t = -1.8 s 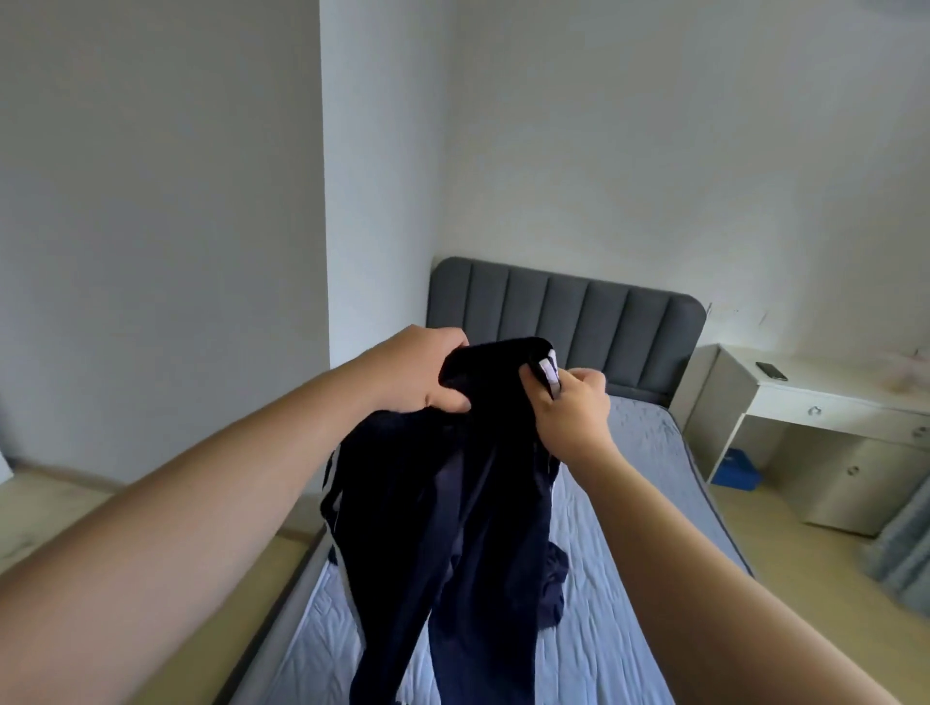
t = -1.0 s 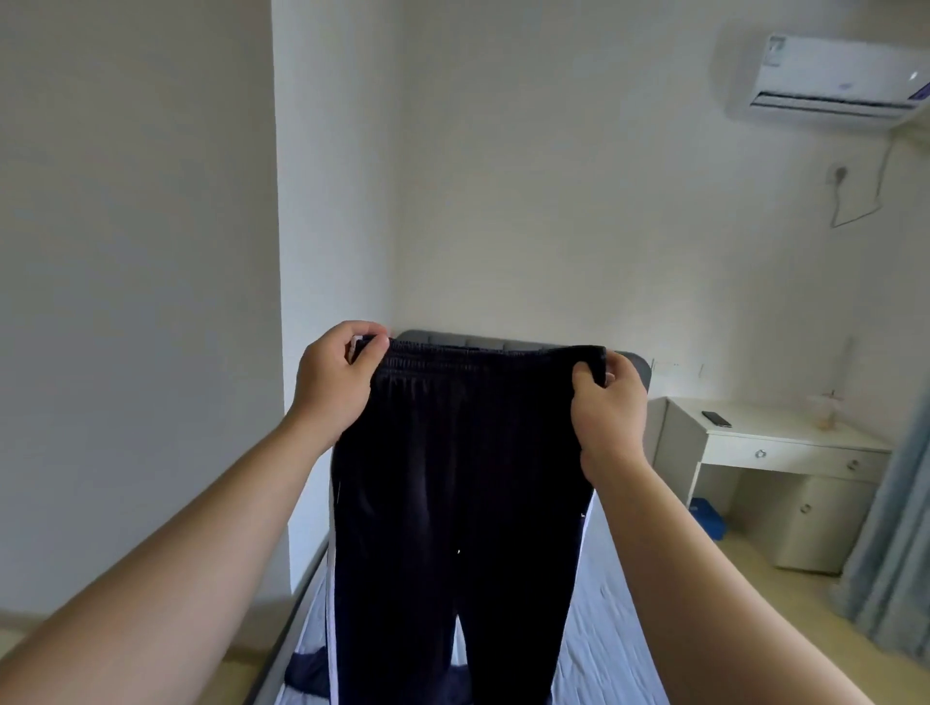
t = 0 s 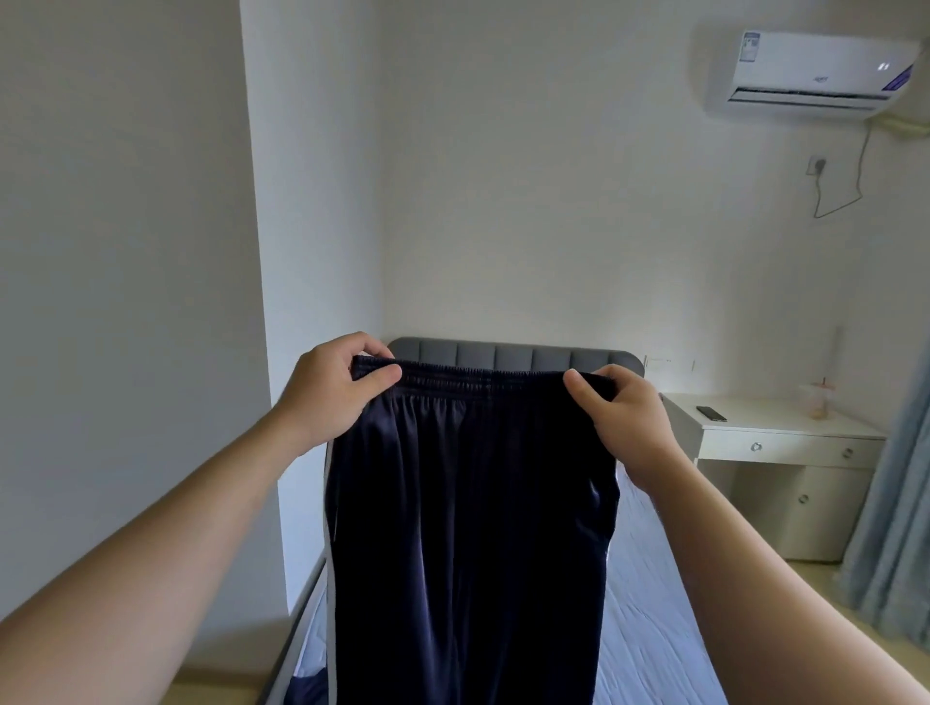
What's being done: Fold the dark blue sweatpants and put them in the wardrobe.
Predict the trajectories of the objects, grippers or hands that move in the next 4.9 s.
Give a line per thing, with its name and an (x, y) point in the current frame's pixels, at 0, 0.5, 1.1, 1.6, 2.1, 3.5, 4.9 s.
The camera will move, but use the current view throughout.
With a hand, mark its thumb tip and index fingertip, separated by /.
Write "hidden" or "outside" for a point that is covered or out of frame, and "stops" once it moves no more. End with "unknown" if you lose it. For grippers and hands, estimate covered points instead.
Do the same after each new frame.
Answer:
shiny dark blue sweatpants with white stripes: (468, 538) (488, 568) (478, 551) (545, 553) (735, 595) outside outside
left hand: (397, 370)/(391, 367) (520, 384)/(505, 366) (491, 379)/(500, 354) (536, 371)/(528, 374) (695, 450)/(706, 440) outside outside
right hand: (567, 367)/(575, 389) (511, 388)/(494, 384) (532, 417)/(545, 410) (591, 418)/(588, 396) (794, 469)/(778, 458) outside outside

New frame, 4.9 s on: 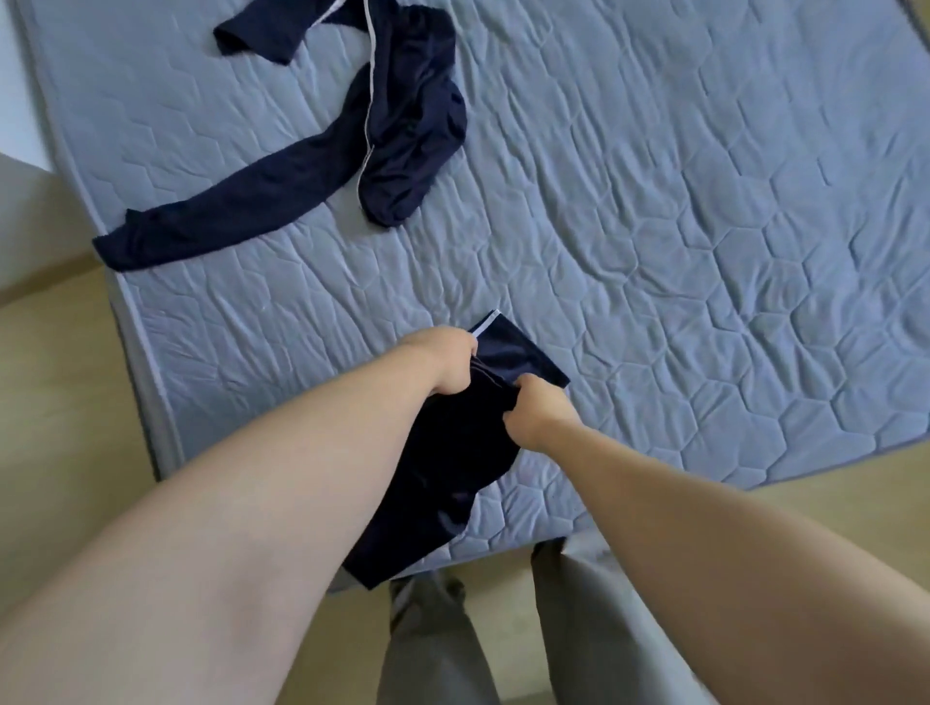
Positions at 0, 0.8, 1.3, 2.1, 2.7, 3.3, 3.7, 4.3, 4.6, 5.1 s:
shiny dark blue sweatpants with white stripes: (453, 451) (460, 434) (523, 394) (412, 433) (425, 434) (422, 435) (412, 451) outside outside outside
left hand: (450, 369)/(470, 361) (506, 333)/(507, 337) (542, 311)/(534, 270) (457, 411)/(453, 388) (391, 450)/(368, 438) (372, 441)/(346, 424) (362, 450)/(362, 448) outside outside outside
right hand: (513, 414)/(515, 396) (520, 373)/(533, 366) (573, 329)/(582, 312) (425, 407)/(433, 366) (385, 506)/(391, 454) (390, 487)/(388, 519) (391, 515)/(391, 513) outside outside outside

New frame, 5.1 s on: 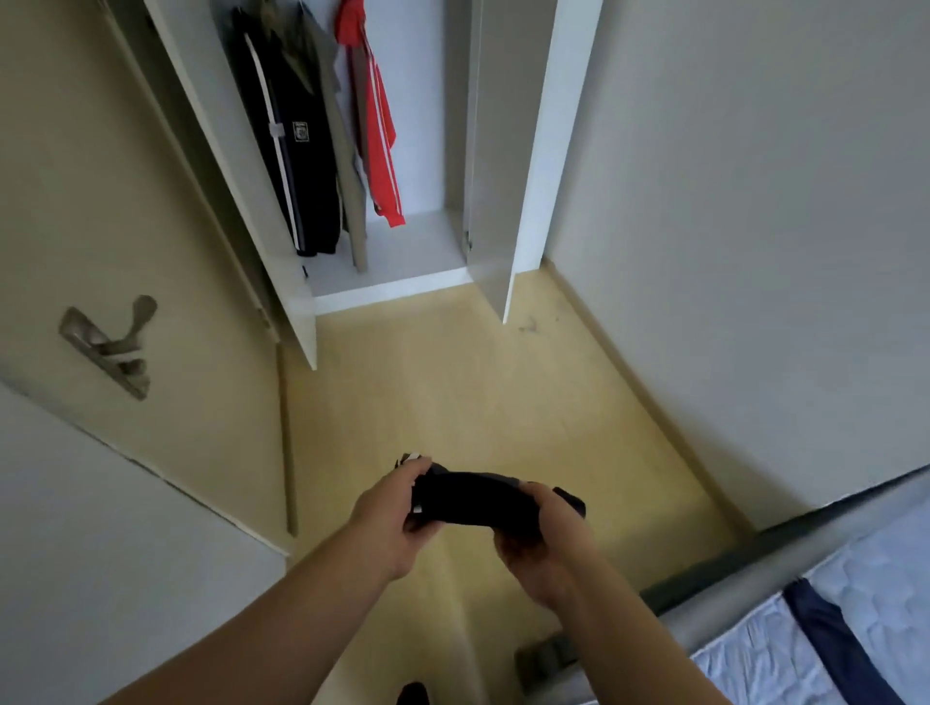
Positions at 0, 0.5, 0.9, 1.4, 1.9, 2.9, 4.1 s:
shiny dark blue sweatpants with white stripes: (480, 499) (447, 213) (435, 31) outside outside outside hidden
left hand: (435, 463)/(434, 477) (417, 192)/(417, 205) (405, 2)/(403, 16) outside outside outside (594, 217)/(581, 223)
right hand: (512, 491)/(508, 494) (468, 198)/(466, 202) (454, 9)/(456, 21) outside outside outside (602, 242)/(574, 259)

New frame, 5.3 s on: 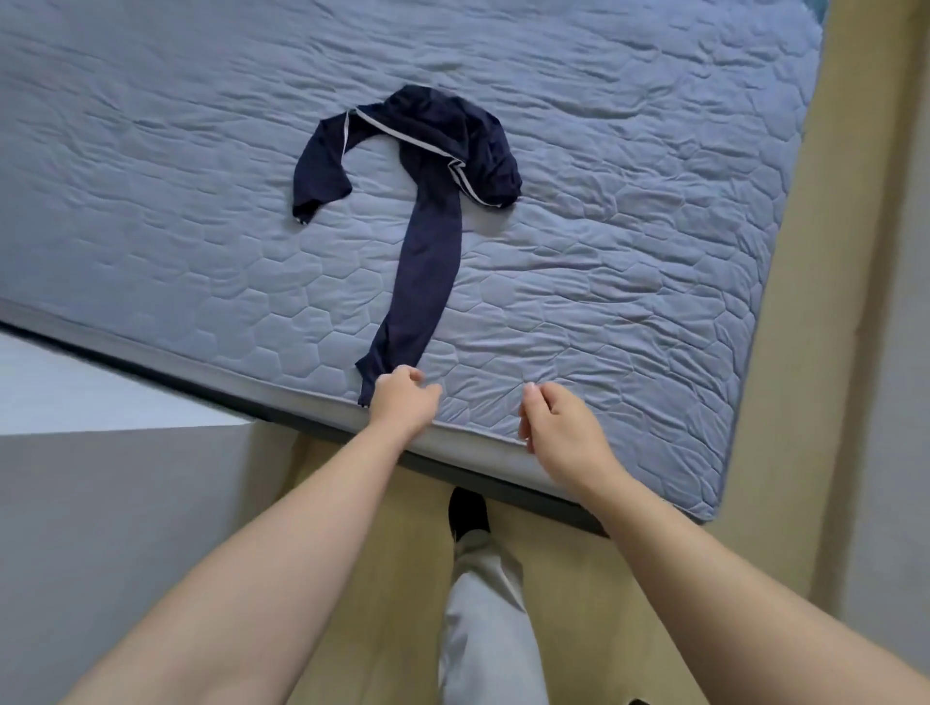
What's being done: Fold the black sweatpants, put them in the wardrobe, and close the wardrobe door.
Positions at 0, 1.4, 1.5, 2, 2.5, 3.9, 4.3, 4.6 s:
matte navy-black sweatpants with white stripes: (436, 167) (557, 228) (596, 258) (659, 400) (745, 290) (776, 306) (908, 314) (878, 239)
left hand: (434, 385)/(421, 377) (700, 369)/(703, 352) (810, 411)/(798, 360) (728, 334)/(748, 425) outside outside outside unknown
right hand: (527, 384)/(523, 422) (730, 344)/(687, 399) (783, 311)/(710, 381) outside outside outside unknown

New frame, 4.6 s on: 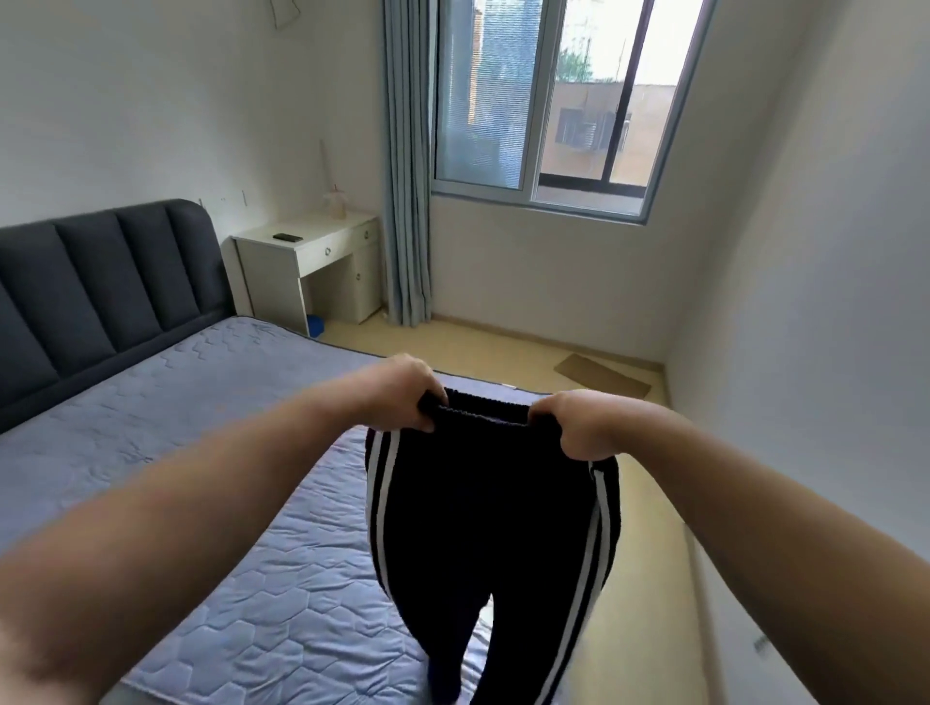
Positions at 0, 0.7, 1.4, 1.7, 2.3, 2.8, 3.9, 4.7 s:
matte navy-black sweatpants with white stripes: (491, 538) (482, 440) (500, 437) (496, 447) (458, 444) (470, 465) (590, 328) (498, 575)
left hand: (433, 426)/(443, 413) (410, 278)/(414, 264) (490, 266)/(510, 260) (542, 320)/(521, 280) (443, 269)/(465, 250) (496, 307)/(492, 306) (565, 246)/(566, 240) (429, 662)/(439, 642)
right hand: (573, 431)/(533, 435) (600, 310)/(572, 308) (539, 272)/(514, 271) (544, 307)/(517, 296) (511, 304)/(527, 262) (519, 334)/(528, 303) (595, 288)/(595, 293) (450, 664)/(466, 638)

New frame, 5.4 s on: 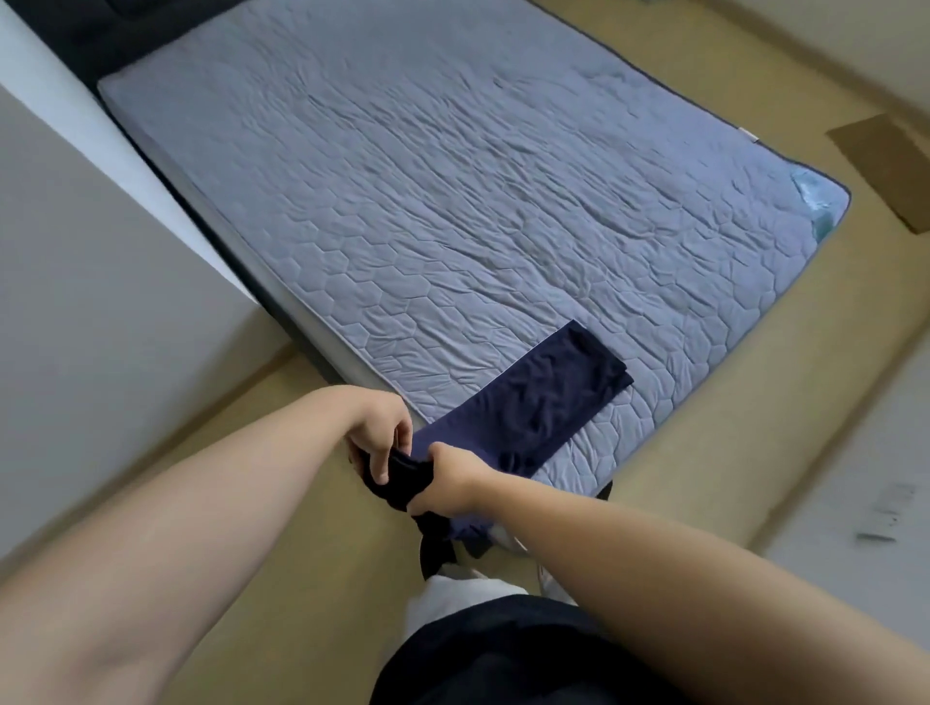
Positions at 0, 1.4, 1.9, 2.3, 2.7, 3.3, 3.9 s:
matte navy-black sweatpants with white stripes: (501, 429) (566, 392) (567, 395) (567, 398) (575, 399) (538, 402) (504, 419)
left hand: (375, 481)/(398, 460) (587, 348)/(578, 329) (592, 360)/(603, 347) (596, 360)/(602, 349) (603, 352)/(596, 329) (574, 412)/(542, 367) (437, 434)/(467, 436)
right hand: (408, 510)/(426, 474) (602, 372)/(608, 373) (609, 377)/(618, 374) (610, 378)/(616, 369) (608, 374)/(614, 361) (574, 362)/(584, 358) (478, 451)/(479, 404)

